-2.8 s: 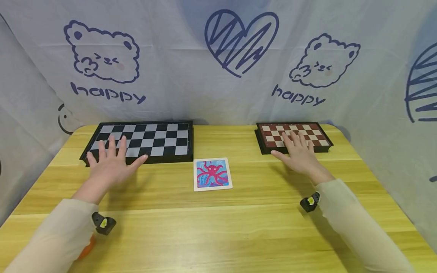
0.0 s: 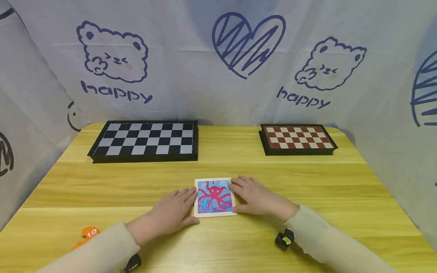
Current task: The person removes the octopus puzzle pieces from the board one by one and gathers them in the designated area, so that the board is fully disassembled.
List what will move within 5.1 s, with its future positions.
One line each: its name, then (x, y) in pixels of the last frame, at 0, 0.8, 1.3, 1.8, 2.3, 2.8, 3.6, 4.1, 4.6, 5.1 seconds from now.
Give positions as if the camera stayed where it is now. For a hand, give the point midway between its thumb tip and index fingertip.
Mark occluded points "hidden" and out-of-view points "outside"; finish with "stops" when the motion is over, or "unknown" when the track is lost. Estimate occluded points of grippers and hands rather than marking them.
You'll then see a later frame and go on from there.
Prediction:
blue corner puzzle piece with pink tentacle: (203, 187) (203, 186) (203, 186) (203, 185) (211, 179) (245, 173) (248, 174) stops
right hand: (227, 194) (205, 186) (203, 187) (204, 181) (212, 174) (243, 167) (245, 167) (237, 163) (213, 179) (207, 187)

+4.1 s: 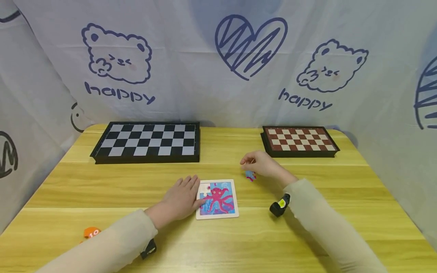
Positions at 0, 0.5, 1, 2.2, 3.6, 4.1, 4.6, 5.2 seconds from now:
puzzle piece with octopus head: (216, 187) (216, 187) (214, 187) (217, 181) (276, 174) stops
right hand: (239, 165) (215, 180) (208, 188) (218, 176) (271, 168) (270, 168) (258, 164) (228, 177)

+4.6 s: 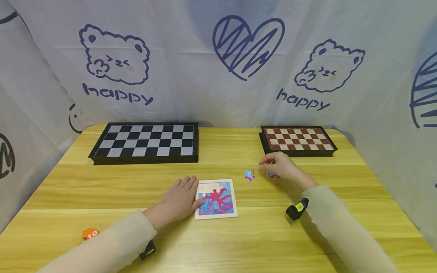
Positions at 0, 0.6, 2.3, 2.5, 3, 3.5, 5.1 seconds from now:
light blue corner puzzle piece: (225, 187) (225, 187) (225, 185) (225, 186) (252, 173) (288, 172) (302, 174)
right hand: (256, 164) (227, 177) (222, 180) (224, 179) (253, 168) (285, 165) (298, 166)

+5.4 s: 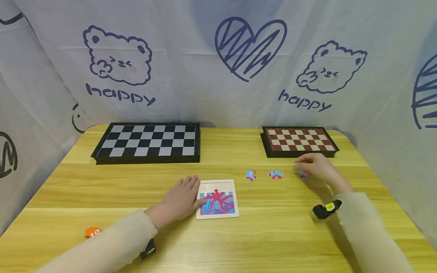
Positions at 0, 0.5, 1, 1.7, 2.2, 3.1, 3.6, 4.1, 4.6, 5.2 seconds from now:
blue edge puzzle piece with pink arc: (206, 197) (206, 197) (206, 197) (205, 198) (206, 198) (206, 198) (209, 196) (240, 190) (255, 196) (256, 198)
right hand: (290, 162) (253, 166) (220, 186) (207, 194) (208, 194) (209, 191) (211, 189) (239, 184) (254, 190) (254, 190)

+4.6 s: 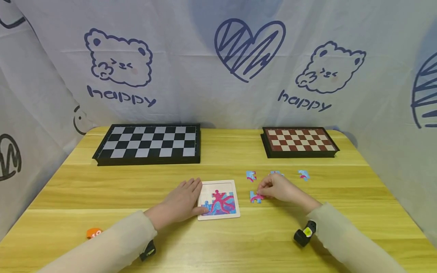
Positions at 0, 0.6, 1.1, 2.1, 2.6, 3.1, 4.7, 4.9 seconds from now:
pink octopus body puzzle piece: (218, 197) (218, 197) (218, 197) (218, 197) (218, 196) (219, 195) (283, 195) (284, 197)
right hand: (255, 190) (254, 190) (232, 189) (216, 195) (217, 190) (218, 188) (280, 187) (280, 187)

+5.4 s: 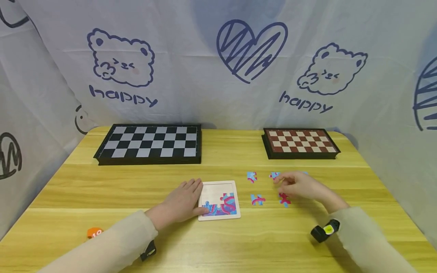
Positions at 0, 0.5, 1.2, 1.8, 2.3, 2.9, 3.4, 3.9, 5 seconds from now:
puzzle piece with pink tentacle stripes: (229, 199) (229, 199) (229, 199) (229, 197) (229, 198) (248, 191) (292, 194) (315, 198) (314, 201)
right hand: (272, 184) (244, 185) (226, 195) (226, 195) (228, 197) (249, 187) (289, 187) (307, 192) (271, 181)

